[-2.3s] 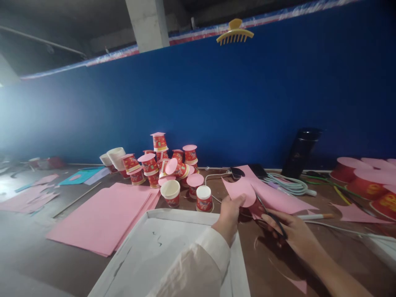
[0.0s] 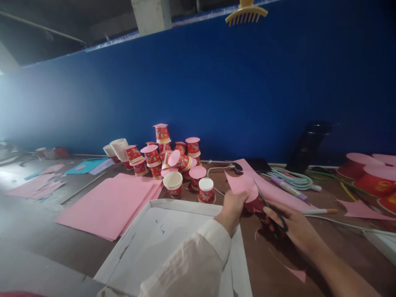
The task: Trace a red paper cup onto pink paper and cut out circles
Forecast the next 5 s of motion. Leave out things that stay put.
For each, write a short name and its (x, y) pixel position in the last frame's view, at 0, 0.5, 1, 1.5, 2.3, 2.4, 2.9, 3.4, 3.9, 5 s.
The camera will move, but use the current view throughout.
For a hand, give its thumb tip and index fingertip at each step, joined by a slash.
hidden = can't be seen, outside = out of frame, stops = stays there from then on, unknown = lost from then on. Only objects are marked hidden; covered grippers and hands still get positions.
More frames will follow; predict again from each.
black-handled scissors: (269, 207) (271, 207) (271, 207) (270, 208) (270, 209) (270, 209) (270, 210) (268, 209) (270, 210) (273, 214)
right hand: (262, 206)/(257, 208) (266, 206)/(261, 209) (264, 208)/(262, 212) (263, 209)/(266, 221) (264, 209)/(268, 221) (264, 209)/(268, 221) (263, 210)/(267, 220) (261, 210)/(262, 216) (263, 211)/(263, 217) (264, 216)/(267, 222)

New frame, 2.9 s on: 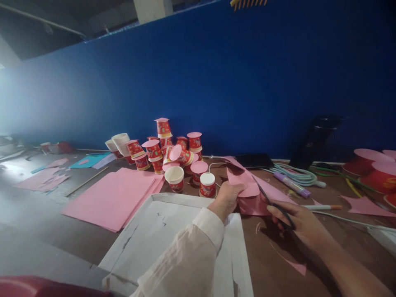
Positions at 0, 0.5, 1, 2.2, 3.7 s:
left hand: (253, 184)/(247, 181) (247, 187)/(246, 182) (252, 186)/(248, 183) (249, 188)/(248, 178) (255, 192)/(251, 174)

